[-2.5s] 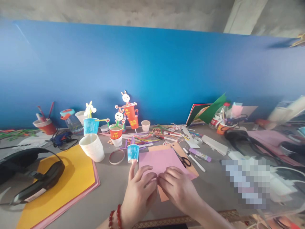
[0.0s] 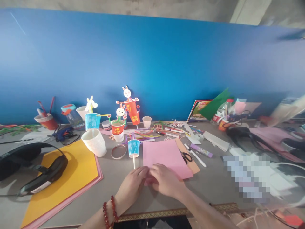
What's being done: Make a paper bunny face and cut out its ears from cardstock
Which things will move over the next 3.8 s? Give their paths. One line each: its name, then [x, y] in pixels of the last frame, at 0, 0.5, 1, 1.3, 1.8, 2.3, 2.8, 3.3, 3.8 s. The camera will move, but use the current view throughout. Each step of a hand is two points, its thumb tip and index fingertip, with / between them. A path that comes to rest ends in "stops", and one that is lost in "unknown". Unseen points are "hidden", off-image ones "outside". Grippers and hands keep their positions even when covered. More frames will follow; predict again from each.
long pink paper strip: hidden hidden hidden hidden [153, 190] [157, 195] [168, 199] [173, 203] [181, 199]
left hand: [144, 178]/[152, 171] [144, 178]/[153, 171] [144, 179]/[152, 175] [145, 179]/[152, 177] [146, 180]/[153, 178] [152, 174]/[155, 175] [158, 174]/[166, 167] [159, 173]/[167, 167] [166, 172]/[171, 164]
right hand: [150, 182]/[150, 179] [150, 181]/[148, 183] [146, 185]/[149, 188] [151, 186]/[148, 188] [158, 186]/[155, 190] [161, 188]/[158, 190] [169, 187]/[164, 187] [176, 187]/[173, 189] [179, 180]/[173, 181]

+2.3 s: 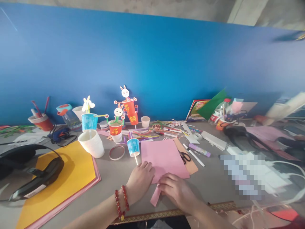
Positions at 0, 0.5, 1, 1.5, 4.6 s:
pink cardstock sheet: [163, 160] [164, 158] [164, 158] [163, 157] [80, 201]
long pink paper strip: [156, 195] [167, 199] [172, 203] [180, 199] [149, 189]
left hand: [151, 174]/[154, 175] [157, 174]/[165, 167] [157, 173]/[165, 167] [165, 173]/[170, 164] [43, 200]/[48, 198]
right hand: [160, 189]/[157, 190] [168, 187]/[163, 187] [175, 187]/[172, 189] [178, 179]/[172, 181] [155, 192]/[154, 198]

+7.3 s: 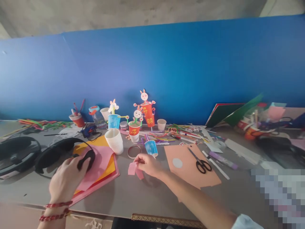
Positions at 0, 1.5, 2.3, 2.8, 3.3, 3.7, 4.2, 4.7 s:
long pink paper strip: [135, 169] [145, 188] [168, 156] [166, 153] [166, 155] [169, 157] stops
black-handled scissors: [199, 162] [200, 160] [176, 146] [175, 147] [175, 170] [178, 171] [179, 172] [182, 174]
left hand: [87, 162]/[85, 162] [161, 164]/[162, 168] [169, 159]/[167, 150] [168, 151]/[166, 156] [167, 152]/[165, 159] [172, 154]/[167, 162] stops
right hand: [137, 165]/[135, 165] [202, 162]/[204, 165] [170, 148]/[174, 149] [171, 149]/[173, 151] [175, 175]/[174, 181] [176, 175]/[175, 181] [178, 175]/[178, 182] [181, 179]/[184, 186]

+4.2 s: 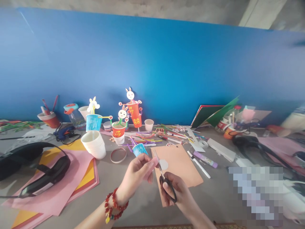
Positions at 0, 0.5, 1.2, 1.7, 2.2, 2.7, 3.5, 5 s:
long pink paper strip: [153, 164] [152, 166] [144, 173] [173, 163] [163, 161] [165, 165] [166, 167] [182, 163]
black-handled scissors: [163, 178] [166, 181] [170, 187] [169, 186] [168, 191] [167, 191] [170, 192] [171, 191]
left hand: [156, 159]/[150, 167] [156, 160]/[151, 167] [153, 162]/[147, 165] [157, 166]/[161, 173] [158, 164]/[154, 169] [157, 167]/[155, 173] [155, 166]/[155, 172] [158, 165]/[156, 173]
right hand: [162, 182]/[163, 188] [165, 187]/[169, 191] [166, 195]/[176, 195] [162, 193]/[171, 198] [166, 200]/[168, 205] [167, 198]/[169, 204] [169, 200]/[173, 204] [167, 199]/[174, 204]

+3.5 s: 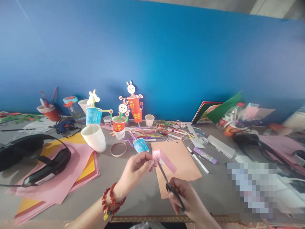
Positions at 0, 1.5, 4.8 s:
long pink paper strip: [166, 161] [182, 157] [150, 127]
black-handled scissors: [169, 184] [169, 184] [156, 133]
left hand: [155, 160]/[155, 166] [158, 159]/[156, 167] [147, 125]/[146, 122]
right hand: [167, 192]/[172, 196] [166, 192]/[172, 196] [155, 137]/[157, 133]

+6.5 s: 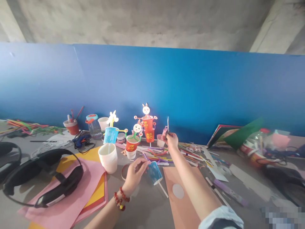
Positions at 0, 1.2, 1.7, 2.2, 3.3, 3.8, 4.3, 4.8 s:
small pink paper cutout: [148, 162] [153, 166] [169, 183] [174, 190] [166, 192] stops
black-handled scissors: hidden [180, 162] [175, 209] [187, 191] [176, 218] stops
left hand: [150, 162]/[150, 165] [153, 165]/[153, 170] [169, 180]/[169, 185] [172, 187]/[172, 194] [167, 187]/[165, 195] [169, 187]/[165, 194] [168, 188]/[164, 194] [166, 188]/[163, 195]

